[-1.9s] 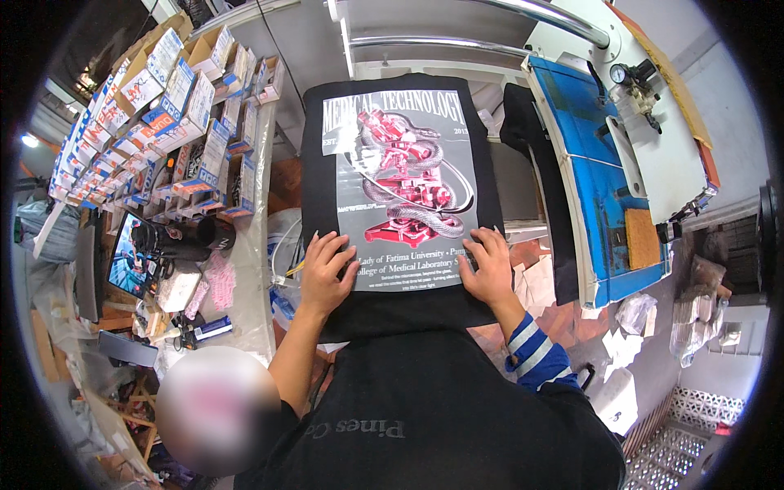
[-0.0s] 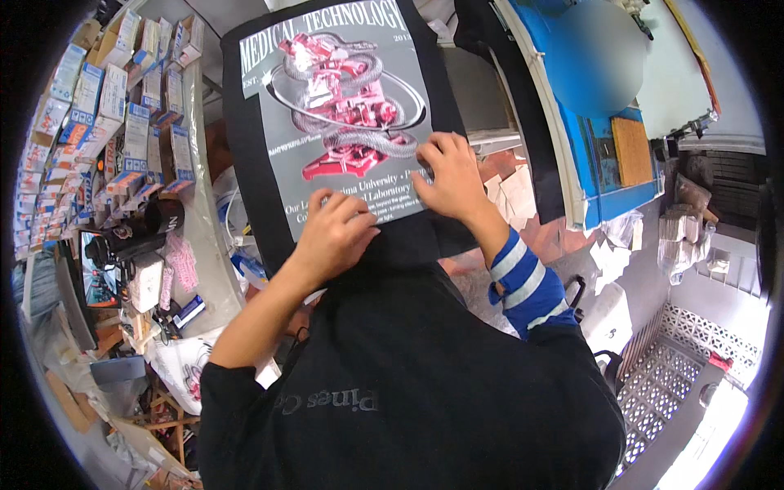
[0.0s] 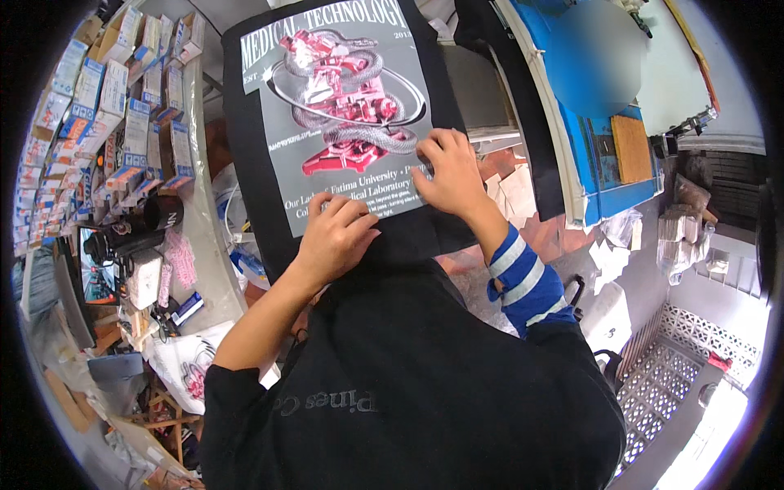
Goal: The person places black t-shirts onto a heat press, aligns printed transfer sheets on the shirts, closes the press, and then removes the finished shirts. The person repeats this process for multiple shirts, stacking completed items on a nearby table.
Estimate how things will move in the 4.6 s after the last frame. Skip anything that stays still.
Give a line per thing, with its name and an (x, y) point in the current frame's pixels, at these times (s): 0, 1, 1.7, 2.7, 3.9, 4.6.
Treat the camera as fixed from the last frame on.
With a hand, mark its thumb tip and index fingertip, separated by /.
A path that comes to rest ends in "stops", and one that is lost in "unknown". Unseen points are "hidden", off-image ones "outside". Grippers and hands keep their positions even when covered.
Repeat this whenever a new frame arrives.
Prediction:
heat press head with blue plate: (600, 108) (594, 88) (561, 67) (351, 93) (339, 89) (339, 89)
black t-shirt: (521, 108) (521, 108) (521, 108) (521, 108) (614, 112) outside
left hand: (367, 218)/(368, 209) (246, 239)/(241, 228) (323, 332)/(322, 334) (335, 337)/(337, 336) (620, 131)/(614, 125) (624, 473)/(621, 480)
right hand: (417, 170)/(421, 150) (656, 149)/(663, 151) (603, 108)/(622, 117) (316, 185)/(365, 75) (602, 112)/(605, 97) outside

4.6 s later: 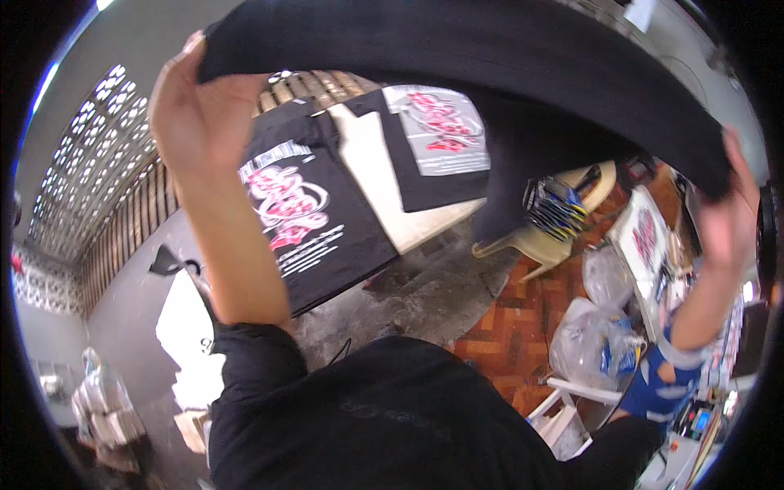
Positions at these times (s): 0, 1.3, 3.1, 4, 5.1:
black t-shirt: (490, 73) (281, 211) (281, 211) hidden hidden
black t-shirt: (431, 147) (431, 147) (426, 153) (419, 149) (500, 156)
large printed transfer sheet: (441, 129) (443, 130) (579, 185) (613, 307) (616, 313)
left hand: (199, 60)/(223, 29) (427, 204)/(409, 186) (403, 185)/(389, 168) (430, 118)/(419, 116) (523, 155)/(526, 151)
right hand: (715, 157)/(713, 142) (432, 176)/(426, 171) (631, 214)/(632, 214) (601, 358)/(607, 355) (608, 316)/(615, 329)

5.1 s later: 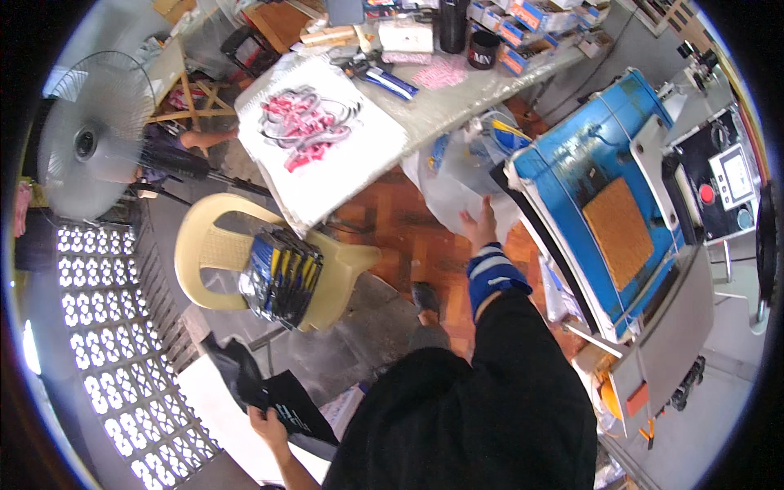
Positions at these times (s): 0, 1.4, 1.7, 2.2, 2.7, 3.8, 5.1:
heat press head with blue plate: (625, 196) (625, 196) (625, 196) (625, 196) (625, 196) (656, 158) (691, 247)
black t-shirt: (270, 392) (603, 457) (653, 449) (708, 359) (681, 334) (693, 350) (693, 350)
large printed transfer sheet: (459, 190) (582, 349) hidden hidden hidden hidden hidden
small transfer film piece: hidden hidden hidden (707, 348) (696, 312) (699, 318) (694, 376)
left hand: (271, 412)/(264, 403) (582, 407)/(585, 403) (644, 431)/(654, 420) (734, 223)/(732, 215) (703, 229)/(704, 214) (640, 199)/(647, 177) (673, 322)/(694, 293)
right hand: (462, 213)/(483, 196) (619, 476)/(629, 466) (656, 464)/(661, 459) (731, 355)/(731, 353) (713, 307)/(716, 304) (694, 306)/(694, 299) (700, 370)/(706, 370)

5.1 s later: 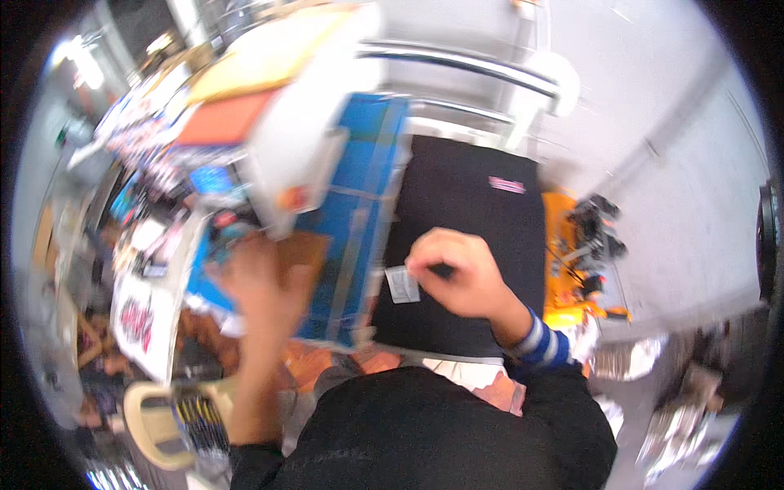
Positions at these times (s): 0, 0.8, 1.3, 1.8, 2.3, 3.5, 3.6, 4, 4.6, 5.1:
heat press head with blue plate: (300, 196) (469, 198) (497, 220) (462, 235) stops
black t-shirt: (320, 223) (320, 223) (320, 223) (297, 219) (246, 201) outside outside outside stops
large printed transfer sheet: hidden (294, 204) (294, 204) (279, 202) (217, 199) outside outside outside stops
small transfer film piece: (402, 284) (233, 309) hidden hidden hidden hidden hidden hidden hidden hidden
black t-shirt: hidden hidden hidden hidden hidden (167, 461) (167, 461) (168, 444) (130, 443) (150, 434)
clear and blue plastic bag: hidden hidden hidden hidden hidden (167, 453) (167, 453) (172, 437) (145, 434) (177, 422)
left hand: (293, 277)/(262, 244) (236, 318)/(241, 322) (210, 295)/(224, 298) (199, 277)/(201, 280) (132, 288)/(137, 277) outside outside (208, 450)/(211, 454) (169, 452)/(163, 443) (184, 444)/(183, 432)
right hand: (422, 265)/(417, 259) (554, 225)/(590, 229) (595, 233)/(619, 243) (388, 291)/(394, 289) (328, 110)/(310, 101) (221, 420)/(218, 413) (232, 381)/(231, 373) (289, 352)/(293, 346) (188, 397)/(199, 405) (198, 380)/(196, 376)

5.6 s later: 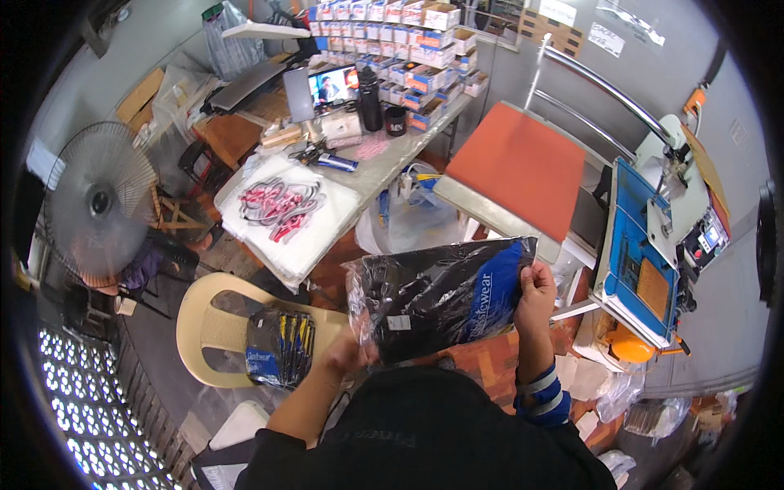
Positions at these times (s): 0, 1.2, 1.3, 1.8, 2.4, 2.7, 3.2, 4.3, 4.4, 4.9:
black t-shirt: (439, 298) (366, 235) (324, 219) (356, 199) (452, 234) (524, 308) (526, 366) (530, 170) (537, 171) (618, 364)
clear and blue plastic bag: (443, 296) (492, 322) (472, 339) (405, 210) stops
left hand: (364, 321)/(378, 318) (333, 266)/(338, 253) (314, 249)/(318, 234) (346, 247)/(340, 233) (434, 289)/(438, 284) (465, 329)/(468, 317) (468, 358)/(467, 341) (432, 202)/(438, 200) (440, 203)/(446, 200) (616, 277)/(612, 274)
right hand: (523, 269)/(520, 267) (534, 314)/(523, 314) (472, 345)/(466, 340) (404, 225)/(403, 230) (448, 299)/(447, 293) (472, 337)/(477, 331) (498, 399)/(508, 400) (562, 303)/(562, 299) (565, 315)/(567, 313) (608, 457)/(610, 456)

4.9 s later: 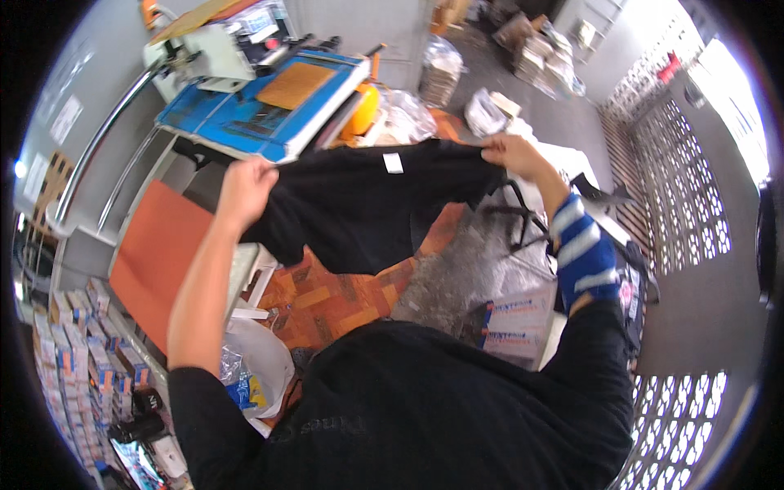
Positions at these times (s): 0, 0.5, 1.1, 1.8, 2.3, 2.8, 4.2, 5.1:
black t-shirt: (374, 202) (430, 258) (371, 203) (243, 325) (132, 301) (190, 280) (181, 270) (187, 274)
left hand: (273, 173)/(269, 178) (355, 247)/(356, 240) (261, 256)/(261, 244) (198, 394)/(195, 392) (99, 380)/(103, 391) (116, 312)/(118, 313) (188, 375)/(191, 375) (194, 376)/(200, 378)
right hand: (488, 152)/(486, 149) (530, 258)/(532, 253) (487, 176)/(479, 161) (324, 233)/(308, 230) (187, 138)/(193, 134) (180, 172)/(181, 175) (253, 214)/(258, 217) (266, 211)/(276, 217)

